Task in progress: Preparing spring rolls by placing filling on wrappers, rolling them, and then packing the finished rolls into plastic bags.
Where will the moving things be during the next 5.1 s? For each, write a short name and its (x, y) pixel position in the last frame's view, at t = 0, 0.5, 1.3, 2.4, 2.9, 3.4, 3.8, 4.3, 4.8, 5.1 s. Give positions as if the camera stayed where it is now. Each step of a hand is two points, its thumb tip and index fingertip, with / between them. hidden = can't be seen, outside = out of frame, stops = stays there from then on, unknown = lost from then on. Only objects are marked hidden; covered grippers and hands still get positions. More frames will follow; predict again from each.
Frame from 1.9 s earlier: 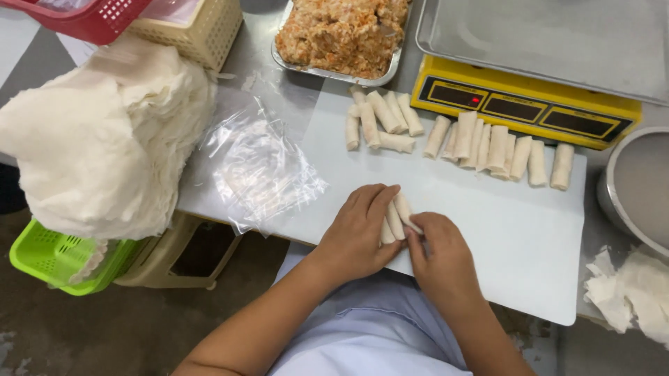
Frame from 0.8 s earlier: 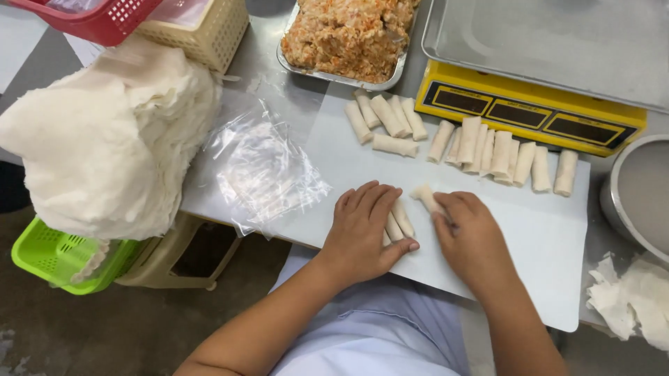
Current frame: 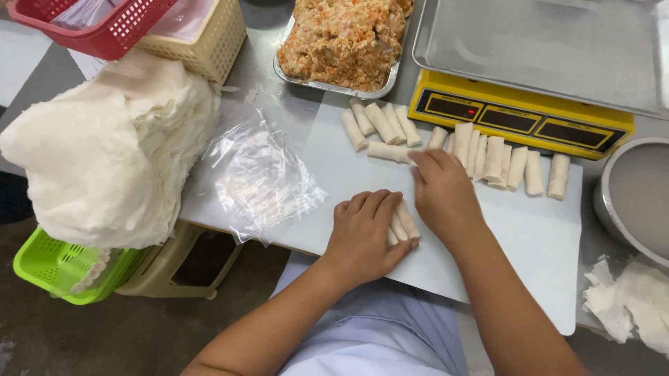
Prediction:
row of spring rolls: (397, 226) (399, 223) (389, 222) (389, 221) (390, 224) (429, 245) (413, 252) (402, 247) (400, 225) (396, 221)
pink-spotted spring roll: (407, 218) (406, 215) (400, 202) (395, 201) (400, 212) (404, 222) (407, 230) (393, 228) (403, 210) (399, 211)
pale spring roll: (390, 153) (417, 206) (402, 192) (397, 189) (401, 201) (405, 211) (408, 218) (396, 216) (407, 200) (405, 204)
clear plastic bag: (263, 178) (263, 178) (263, 178) (263, 178) (263, 178) (314, 174) (336, 167) (330, 175) (347, 169) (343, 175)
left hand: (413, 243)/(398, 196) (417, 235)/(396, 196) (379, 248)/(371, 210) (371, 199)/(377, 167) (380, 197)/(387, 164) (323, 203)/(329, 195) (356, 210)/(368, 202) (365, 228)/(374, 206) (376, 242)/(375, 217) (362, 233)/(360, 227)
right hand: (416, 166)/(412, 157) (424, 224)/(426, 209) (417, 199)/(408, 182) (379, 246)/(400, 171) (371, 251)/(384, 184) (406, 276)/(426, 216) (393, 293)/(408, 218) (389, 290)/(405, 229) (372, 254)/(418, 214) (367, 276)/(376, 245)

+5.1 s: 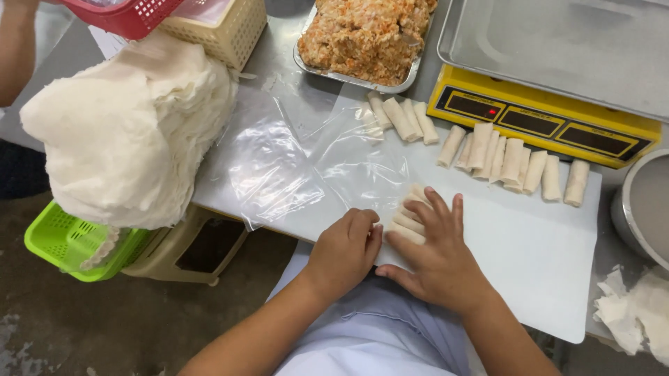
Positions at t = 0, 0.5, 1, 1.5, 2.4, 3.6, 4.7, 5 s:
row of spring rolls: (411, 219) (395, 215) (387, 214) (378, 177) (371, 190) (364, 165) (371, 196) (366, 191)
pink-spotted spring roll: (415, 209) (408, 211) (400, 214) hidden hidden hidden (384, 182) (382, 181)
pale spring roll: (422, 202) (417, 208) (412, 214) hidden hidden (391, 153) (395, 176) (393, 176)
clear plastic bag: (361, 169) (358, 172) (369, 171) (370, 159) (367, 185) (370, 173) (381, 206) (385, 210)
left hand: (376, 229)/(374, 222) (373, 236)/(370, 223) (354, 245)/(370, 226) (400, 202)/(400, 200) (369, 260)/(372, 261) (396, 192)/(396, 185) (393, 276)/(395, 275) (399, 283)/(402, 286)
right hand: (379, 273)/(389, 241) (381, 238)/(380, 196) (424, 222)/(429, 213) (415, 223)/(414, 224) (358, 216)/(379, 203) (412, 229)/(413, 200) (397, 259)/(368, 255) (387, 260)/(356, 230)

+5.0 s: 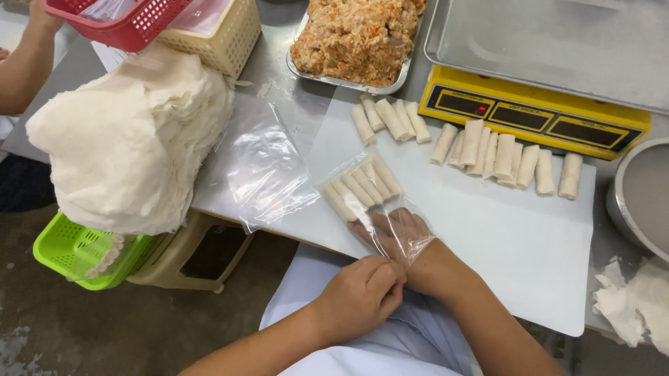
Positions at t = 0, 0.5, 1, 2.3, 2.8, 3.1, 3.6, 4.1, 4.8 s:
row of spring rolls: (360, 190) (374, 211) (392, 211) (397, 207) (413, 203) (392, 205) (390, 201) (397, 207) (420, 202)
pink-spotted spring roll: (375, 180) (384, 198) (401, 194) (408, 191) (409, 193) (409, 194) (407, 191) hidden hidden
pale spring roll: (386, 174) (393, 192) (413, 188) (415, 183) (418, 186) (419, 189) (417, 185) hidden hidden
clear plastic bag: (376, 207) (402, 228) (422, 227) (428, 228) (432, 232) (413, 235) (410, 230) (417, 235) (424, 235)
left hand: (394, 279)/(397, 282) (343, 208)/(348, 196) (368, 212)/(376, 196) (400, 171)/(406, 158) (414, 201)/(424, 185) (404, 167)/(424, 162) (375, 135)/(409, 138) (406, 178)/(411, 170) (408, 205)/(427, 185)
right hand: (384, 258)/(351, 228) (411, 256)/(385, 244) (434, 248)/(417, 224) (434, 244)/(423, 235) (419, 255)/(390, 243) (411, 264)/(378, 251) (406, 260)/(382, 246) (421, 252)/(400, 229) (416, 245)/(418, 217)

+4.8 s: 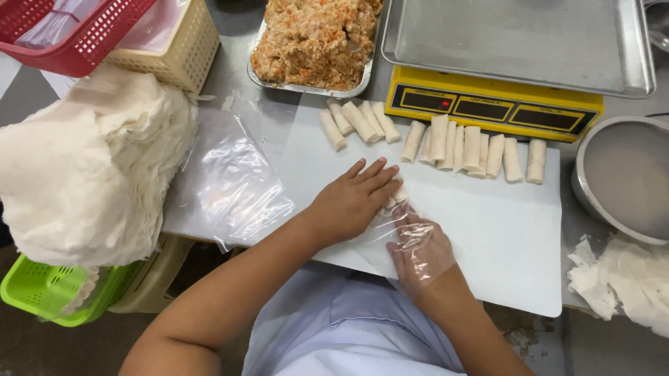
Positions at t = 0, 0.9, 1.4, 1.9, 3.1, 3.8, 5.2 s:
row of spring rolls: (393, 198) (352, 209) (336, 242) hidden (461, 23) stops
clear plastic bag: (402, 230) (373, 229) (385, 207) hidden (476, 58) stops
handful of spring rolls: (360, 122) (350, 114) (361, 137) (371, 159) (510, 33) stops
pale spring roll: hidden hidden hidden hidden (442, 136) (442, 136) (371, 229)
left hand: (382, 202)/(399, 181) (406, 290)/(426, 283) (387, 121)/(402, 73) unknown
right hand: (393, 242)/(393, 214) (314, 127)/(349, 113) (346, 147)/(348, 129) (370, 180)/(360, 158) (387, 141)/(382, 136) (535, 20)/outside (482, 122)/(476, 94)

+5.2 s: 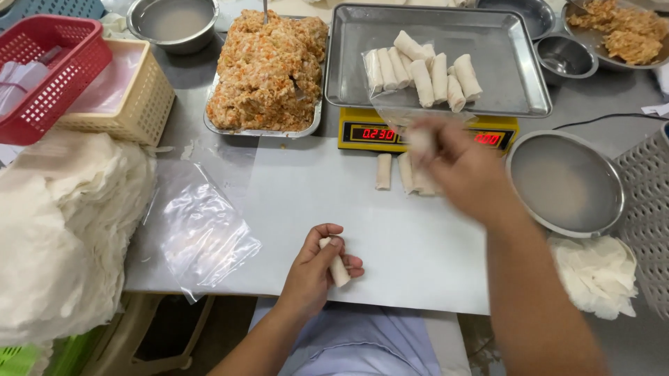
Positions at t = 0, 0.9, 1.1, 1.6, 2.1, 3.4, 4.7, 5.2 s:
pale spring roll: (334, 262) (350, 172) (353, 172) (362, 173) stops
slender spring roll: (407, 173) (407, 173) (404, 187) (414, 191) (404, 189) stops
tapered spring roll: hidden hidden hidden (462, 161) (416, 170) (397, 162) stops
plump spring roll: hidden hidden hidden (465, 146) (490, 159) (452, 38) (513, 77) (488, 89)
left hand: (338, 239)/(342, 234) (367, 170)/(356, 159) (384, 162)/(379, 151) (415, 200)/(415, 171) (397, 171)/(404, 163) (367, 271)/(382, 267) (350, 273)/(363, 269) (341, 270)/(353, 266)
right hand: (414, 157)/(407, 133) (417, 178)/(417, 151) (420, 178)/(416, 160) (477, 166)/(468, 146) (491, 183)/(494, 164) (454, 49)/(456, 45) (512, 62)/(517, 49) (473, 52)/(453, 52)

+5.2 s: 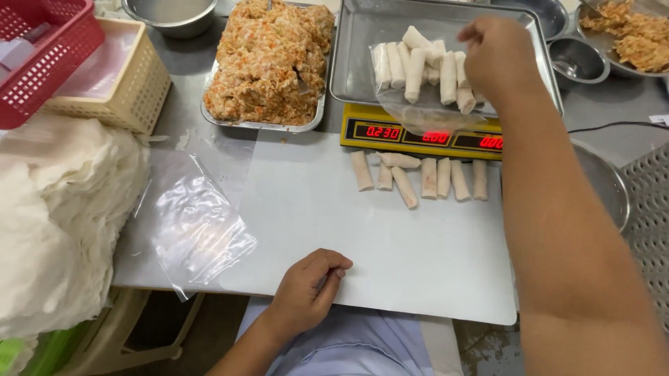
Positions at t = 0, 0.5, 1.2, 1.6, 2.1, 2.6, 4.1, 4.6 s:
plump spring roll: (497, 85) (476, 94) (501, 77) hidden hidden hidden hidden hidden
pale spring roll: (459, 180) (459, 180) (459, 180) (457, 175) (488, 86) (484, 93) stops
long spring roll: (447, 78) (447, 78) (447, 78) (447, 78) (447, 78) (447, 78) hidden (561, 120)
right hand: (483, 45)/(461, 44) (466, 66)/(479, 49) (499, 58)/(511, 42) (461, 192)/(470, 178) (512, 83)/(515, 88) (476, 169)/(474, 162) outside (538, 108)/(566, 77)

